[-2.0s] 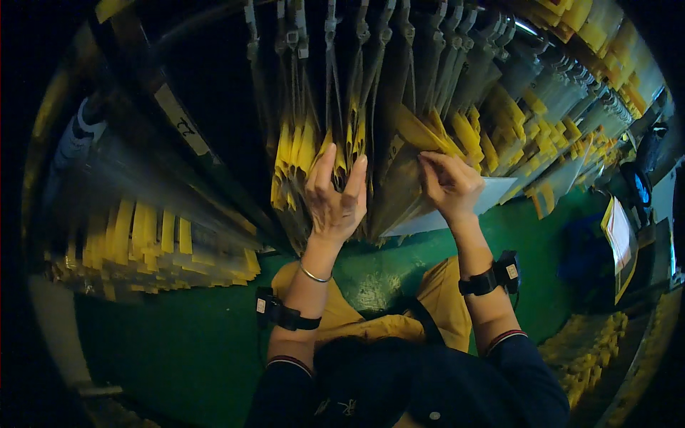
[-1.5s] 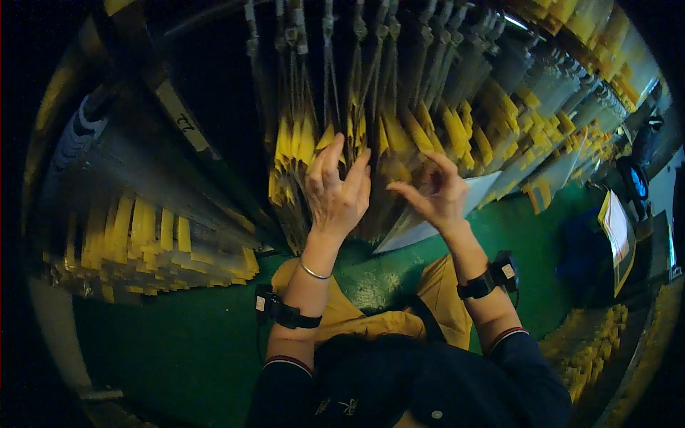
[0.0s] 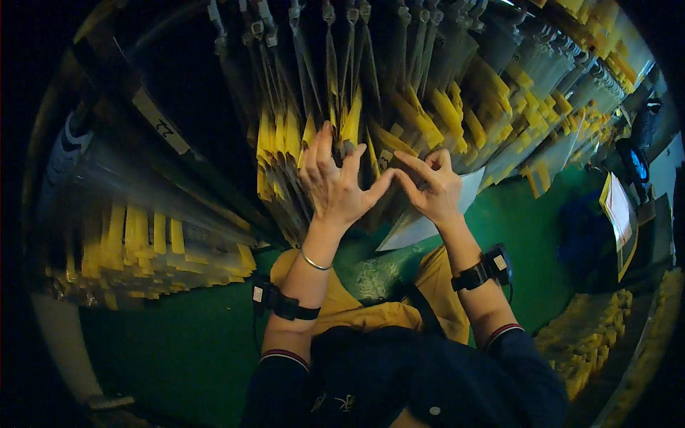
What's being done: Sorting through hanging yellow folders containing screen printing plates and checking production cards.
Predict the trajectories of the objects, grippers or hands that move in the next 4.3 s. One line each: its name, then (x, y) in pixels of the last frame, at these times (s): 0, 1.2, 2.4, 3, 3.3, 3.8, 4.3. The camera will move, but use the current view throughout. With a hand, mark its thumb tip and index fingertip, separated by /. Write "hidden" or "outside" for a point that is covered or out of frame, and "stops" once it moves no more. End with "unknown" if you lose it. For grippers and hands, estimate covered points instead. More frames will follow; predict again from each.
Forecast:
white production card in clear sleeve: (428, 219) (424, 222) (403, 240) (413, 241) (415, 258) (416, 286) (407, 279)
yellow-edged plate folder marked B板: hidden hidden hidden (361, 158) (365, 171) (407, 208) (400, 215)
left hand: (379, 167)/(363, 148) (357, 167)/(359, 160) (379, 186)/(367, 176) (365, 177)/(353, 178) (373, 191)/(359, 201) (411, 303)/(397, 293) (404, 301)/(400, 297)
right hand: (400, 173)/(404, 152) (406, 172)/(411, 160) (381, 179)/(383, 177) (401, 169)/(396, 152) (387, 207)/(390, 176) (418, 230)/(423, 227) (406, 245)/(410, 228)

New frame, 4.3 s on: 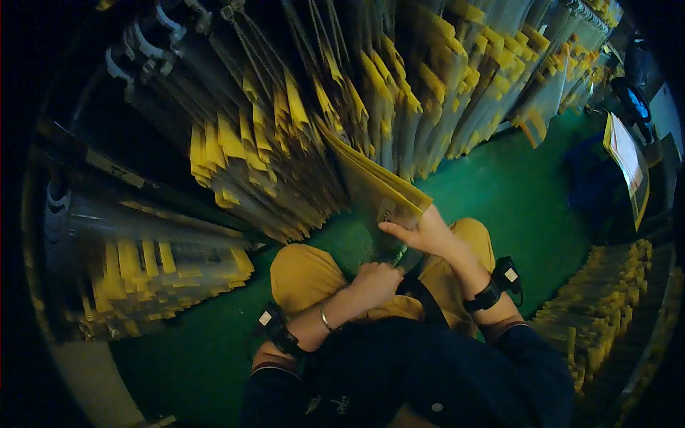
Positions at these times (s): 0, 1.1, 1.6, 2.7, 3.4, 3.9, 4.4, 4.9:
white production card in clear sleeve: (400, 258) (584, 257) (633, 177) (631, 170) (618, 250) (597, 227) (605, 235) (614, 164)
yellow-edged plate folder marked B板: (375, 193) (660, 192) hidden (645, 151) (645, 151) (641, 152) (651, 142) (633, 156)
left hand: (399, 282)/(396, 277) (566, 260)/(557, 257) (627, 159)/(620, 156) (633, 134)/(630, 139) (614, 168)/(618, 167) (612, 169)/(612, 166) (627, 150)/(627, 147) (602, 155)/(593, 146)
right hand: (385, 224)/(388, 205) (652, 253)/(654, 239) unknown

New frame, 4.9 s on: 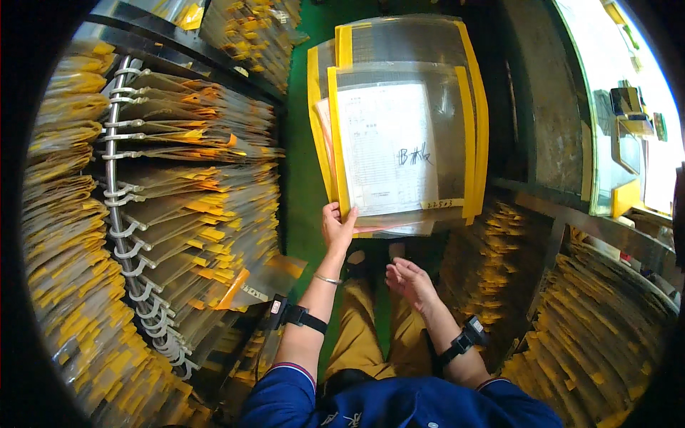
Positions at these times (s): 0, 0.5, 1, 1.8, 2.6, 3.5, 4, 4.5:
white production card in clear sleeve: (385, 150) (395, 147) (403, 148) (429, 128) (413, 140) hidden hidden (351, 153)
yellow-edged plate folder marked B板: (400, 144) (404, 141) (411, 145) (425, 122) (417, 127) (407, 83) stops
stack of pink production cards: (324, 128) (324, 128) (324, 128) (383, 158) (244, 217) (310, 214) (367, 175) (395, 157)
single pink production card: hidden hidden hidden (388, 155) (249, 214) (320, 198) (383, 163) (425, 151)
left hand: (353, 207)/(335, 203) (363, 209)/(343, 203) (387, 203)/(379, 216) (368, 180)/(354, 177) (248, 266)/(241, 260) (290, 269)/(279, 252) (329, 222)/(314, 205) (353, 211)/(343, 203)
right hand: (399, 261)/(398, 256) (394, 247)/(391, 245) (434, 205)/(414, 206) (449, 221)/(442, 207) (421, 213)/(405, 211) (414, 218)/(423, 187) (463, 178)/(471, 185) (471, 180)/(471, 157)

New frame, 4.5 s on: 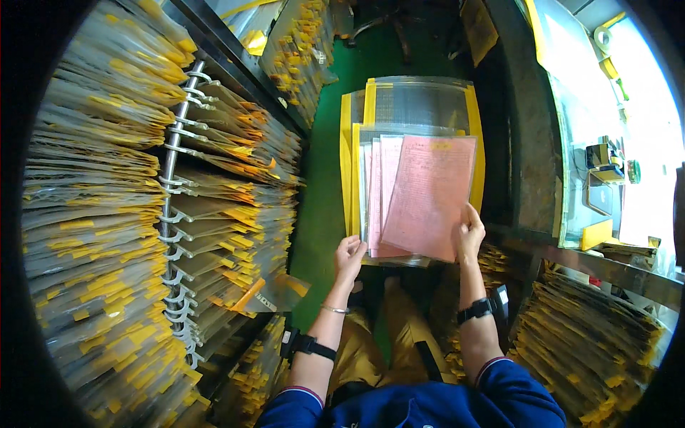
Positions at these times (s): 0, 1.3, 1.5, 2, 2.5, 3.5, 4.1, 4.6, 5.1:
single pink production card: (430, 197) outside outside outside (287, 404) (281, 392) (288, 388) (283, 373) (287, 372)
left hand: (366, 241)/(357, 234) outside outside outside (280, 412)/(277, 412) (265, 396)/(262, 398) (272, 405)/(270, 407) (265, 382)/(259, 380) (265, 385)/(259, 383)
right hand: (465, 222)/(467, 204) (347, 419)/(342, 404) outside outside (270, 411)/(266, 411) (260, 392)/(257, 394) (261, 387)/(258, 389) (251, 373)/(248, 376) (249, 372)/(244, 369)

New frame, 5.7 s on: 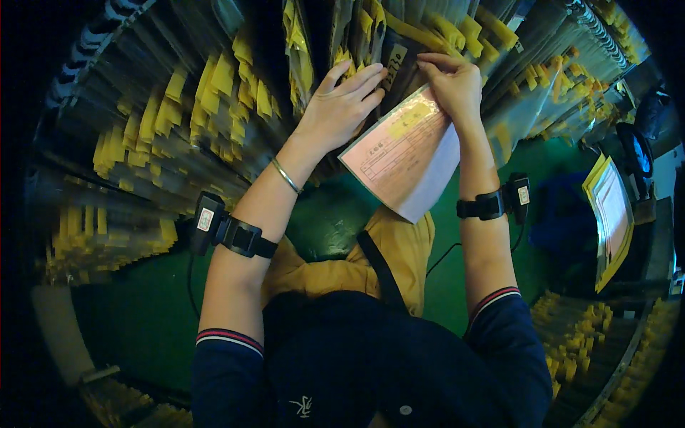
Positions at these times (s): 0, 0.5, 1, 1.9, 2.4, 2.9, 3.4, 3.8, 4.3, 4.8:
single pink production card: (407, 155) (406, 157) (411, 153) (410, 154) (410, 154) (421, 128) (419, 126) (421, 131) (425, 129) (423, 138)
left hand: (364, 108)/(378, 93) (363, 110)/(380, 94) (359, 112)/(375, 94) (359, 115)/(376, 96) (352, 109)/(360, 102) (357, 102)/(359, 92) (350, 101)/(352, 101) (355, 100)/(379, 83) (356, 91)/(365, 75) (354, 97)/(361, 71)
right hand: (424, 63)/(426, 57) (426, 65)/(428, 59) (426, 67)/(428, 62) (425, 64)/(426, 59) (406, 71)/(406, 58) (387, 68)/(389, 61) (399, 68)/(400, 61) (388, 77)/(407, 38) (390, 78)/(394, 51) (383, 82)/(396, 48)

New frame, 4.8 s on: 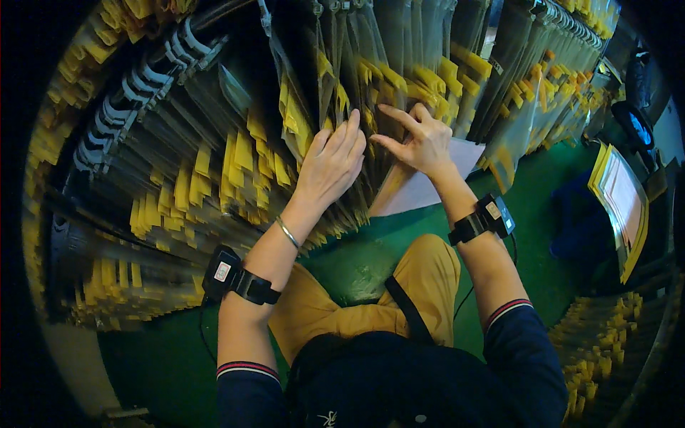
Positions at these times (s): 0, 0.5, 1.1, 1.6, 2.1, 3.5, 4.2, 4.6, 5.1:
single pink production card: (423, 182) (427, 181) (426, 182) (431, 179) (435, 181) (403, 242) (434, 254) (384, 257) hidden
yellow-edged translucent plate folder: hidden hidden hidden hidden hidden (351, 153) (394, 150) (370, 169) (379, 175)
left hand: (358, 155)/(359, 131) (352, 156)/(372, 125) (359, 153)/(354, 136) (379, 131)/(362, 130) (371, 125)/(364, 125) (344, 165)/(347, 158) (410, 277)/(401, 233) (333, 258)/(333, 252) (357, 239)/(360, 232)
right hand: (380, 138)/(385, 105) (389, 139)/(387, 107) (394, 137)/(393, 106) (389, 140)/(388, 106) (386, 142)/(387, 108) (379, 188)/(385, 190) (465, 177)/(467, 172) (374, 210)/(392, 182) (407, 209)/(409, 197)

